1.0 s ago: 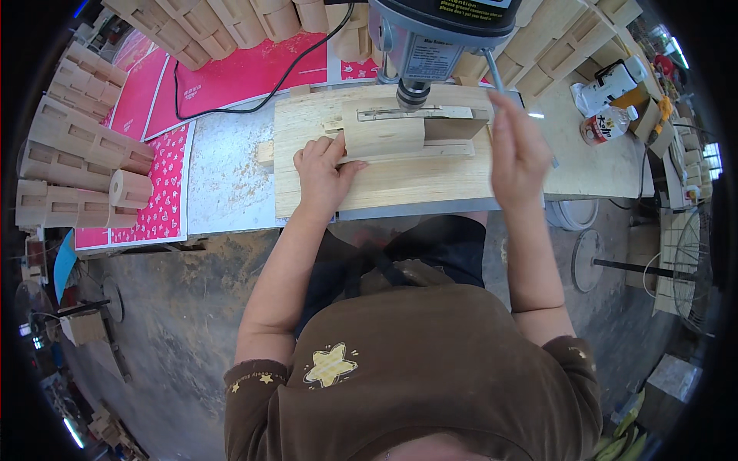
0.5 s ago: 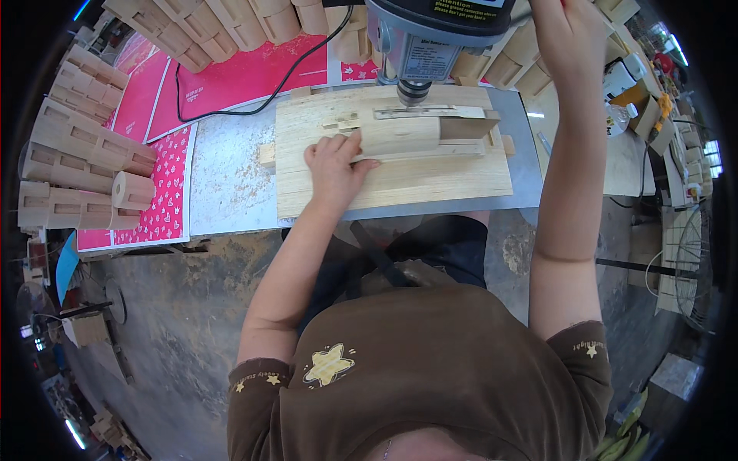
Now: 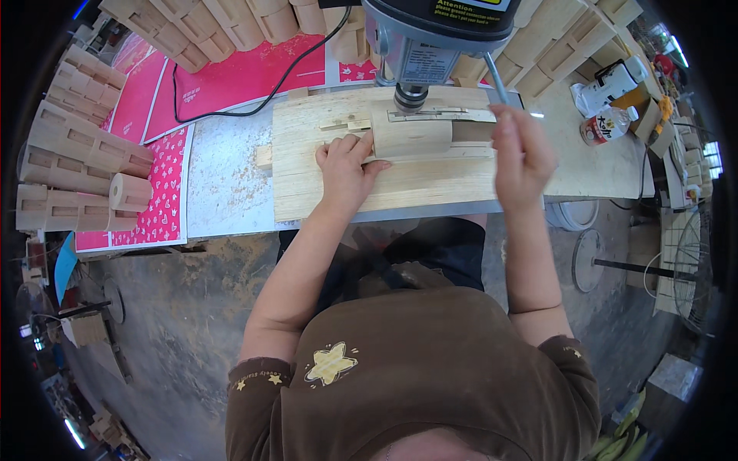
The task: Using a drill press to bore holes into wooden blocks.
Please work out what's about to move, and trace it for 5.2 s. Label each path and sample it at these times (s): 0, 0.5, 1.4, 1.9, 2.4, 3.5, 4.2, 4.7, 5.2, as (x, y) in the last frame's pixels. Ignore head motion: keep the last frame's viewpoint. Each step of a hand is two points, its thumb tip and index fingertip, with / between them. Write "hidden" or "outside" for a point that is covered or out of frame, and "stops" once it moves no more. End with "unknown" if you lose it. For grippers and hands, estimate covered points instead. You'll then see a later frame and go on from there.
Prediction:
rounded wooden block: (412, 135) (403, 136) (303, 176) (337, 184) (411, 164) (383, 135) (379, 136) (407, 134) (409, 135)
wooden drilling jig with metal guide: (460, 133) (453, 130) (419, 177) (420, 178) (455, 169) (435, 132) (431, 131) (456, 130) (456, 131)
drill press feed lever: (498, 83) (518, 22) hidden hidden hidden (524, 14) (507, 60) (501, 57) (498, 73)
left hand: (385, 165)/(376, 133) (385, 165)/(374, 133) (277, 171)/(276, 179) (306, 168)/(307, 184) (390, 175)/(369, 161) (362, 169)/(347, 136) (359, 170)/(344, 138) (384, 165)/(372, 131) (384, 165)/(371, 132)
right hand: (497, 112)/(488, 109) outside (464, 168)/(467, 146) (462, 172)/(468, 150) (467, 169)/(473, 146) outside (524, 51)/(519, 63) (533, 53)/(518, 56) (515, 95)/(509, 83)

